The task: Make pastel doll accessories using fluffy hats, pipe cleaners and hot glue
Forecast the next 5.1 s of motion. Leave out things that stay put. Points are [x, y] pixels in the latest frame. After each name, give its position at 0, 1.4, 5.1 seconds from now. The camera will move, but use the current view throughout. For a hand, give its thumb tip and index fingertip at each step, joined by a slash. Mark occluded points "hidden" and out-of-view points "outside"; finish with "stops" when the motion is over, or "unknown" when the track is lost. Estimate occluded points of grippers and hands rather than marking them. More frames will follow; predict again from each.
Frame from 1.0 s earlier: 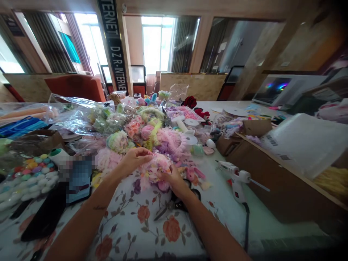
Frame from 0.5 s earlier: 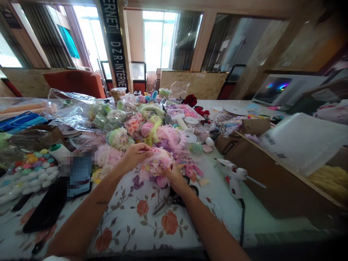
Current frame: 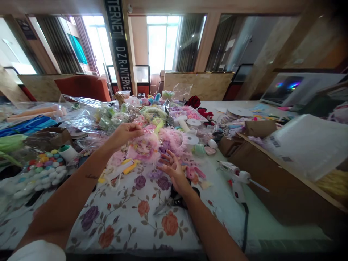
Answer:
doll head with pink fluffy hat: [144, 147] [141, 127] [147, 102]
left hand: [145, 133]/[141, 135] [141, 110]/[135, 111] [147, 98]/[146, 99]
right hand: [164, 164]/[168, 149] [158, 165]/[157, 161] unknown

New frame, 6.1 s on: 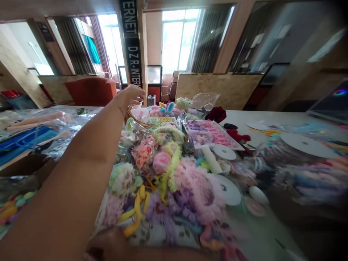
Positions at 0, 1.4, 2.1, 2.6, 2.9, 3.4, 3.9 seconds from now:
doll head with pale green fluffy hat: [122, 178] [126, 174] [140, 225] [156, 242] [163, 232] [154, 226] [154, 224]
left hand: [146, 93]/[144, 92] [117, 169]/[118, 171] [140, 214]/[137, 211] [164, 230]/[161, 228] [158, 243]/[163, 221] [91, 194]/[95, 189] [89, 141]/[92, 139]
right hand: [84, 260]/outside [165, 255]/outside [174, 250]/[168, 232] [156, 259]/[169, 221] [157, 246]/[169, 222] [156, 251]/[170, 216] [166, 256]/[175, 224]

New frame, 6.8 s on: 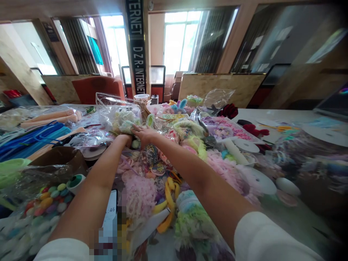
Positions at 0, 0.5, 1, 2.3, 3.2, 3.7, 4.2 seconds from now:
bunch of light green pipe cleaners: hidden hidden hidden [131, 132] [135, 122] [178, 185] outside
bunch of olive green pipe cleaners: hidden hidden hidden [135, 134] [142, 122] [182, 190] outside
left hand: [137, 142]/[137, 138] [132, 141]/[132, 138] [129, 138]/[132, 135] [130, 137]/[130, 134] [144, 120]/[144, 122] [202, 203]/[200, 200] outside
right hand: [143, 149]/[130, 130] [143, 150]/[130, 130] [138, 137]/[134, 132] [142, 141]/[140, 139] unknown

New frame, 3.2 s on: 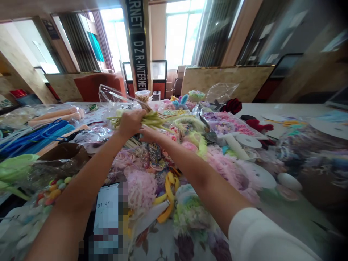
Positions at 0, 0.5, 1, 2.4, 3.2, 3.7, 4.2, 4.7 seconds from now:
bunch of light green pipe cleaners: [136, 118] [183, 188] outside [249, 220] [232, 218] [254, 231] [166, 188] [154, 186]
bunch of olive green pipe cleaners: [142, 118] [180, 182] [241, 260] [241, 216] [244, 221] [249, 226] [281, 214] [272, 214]
left hand: [145, 116]/[145, 118] [199, 195]/[198, 192] outside [218, 200]/[209, 190] [224, 204]/[222, 199] [242, 225]/[242, 224] [153, 165]/[160, 168] [150, 165]/[153, 163]

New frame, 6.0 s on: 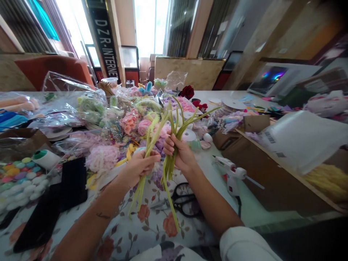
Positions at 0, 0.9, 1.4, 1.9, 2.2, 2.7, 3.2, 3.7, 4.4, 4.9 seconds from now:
bunch of light green pipe cleaners: [146, 159] [125, 149] [104, 145] [111, 129] [111, 129] [111, 129] [111, 129] [109, 151] [110, 136] [97, 144]
bunch of olive green pipe cleaners: [172, 146] [185, 140] [170, 145] [142, 150] [140, 145] [143, 147] [145, 147] [187, 133] [174, 117] [174, 119]
left hand: [159, 154]/[156, 154] [138, 143]/[139, 152] [111, 134]/[101, 126] [146, 145]/[144, 147] [131, 143]/[129, 141] [132, 144]/[131, 142] [150, 151]/[147, 148] [113, 137]/[105, 135] [118, 143]/[108, 143] [109, 134]/[114, 136]
right hand: [169, 134]/[167, 134] [177, 132]/[175, 130] [162, 145]/[162, 150] [148, 163]/[147, 164] [158, 147]/[159, 153] [159, 154]/[162, 157] [148, 159]/[147, 163] [179, 132]/[179, 133] [173, 116]/[173, 113] [145, 152]/[142, 151]

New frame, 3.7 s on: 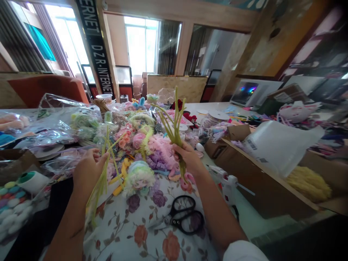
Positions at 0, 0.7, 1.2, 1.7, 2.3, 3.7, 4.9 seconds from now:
bunch of light green pipe cleaners: [103, 167] [105, 151] [92, 161] [135, 172] [140, 170] [145, 173] [165, 156]
bunch of olive green pipe cleaners: [178, 145] [167, 129] [166, 132] stops
left hand: [108, 152]/[100, 150] [112, 158]/[101, 158] [104, 150]/[109, 151] [143, 169]/[148, 168] [146, 173]/[151, 173] [149, 172]/[158, 182] unknown
right hand: [172, 144]/[171, 145] [165, 128]/[166, 126] [139, 166]/[137, 164] [147, 158]/[146, 161] [161, 145]/[161, 151] [147, 166]/[149, 170] [173, 144]/[166, 157]

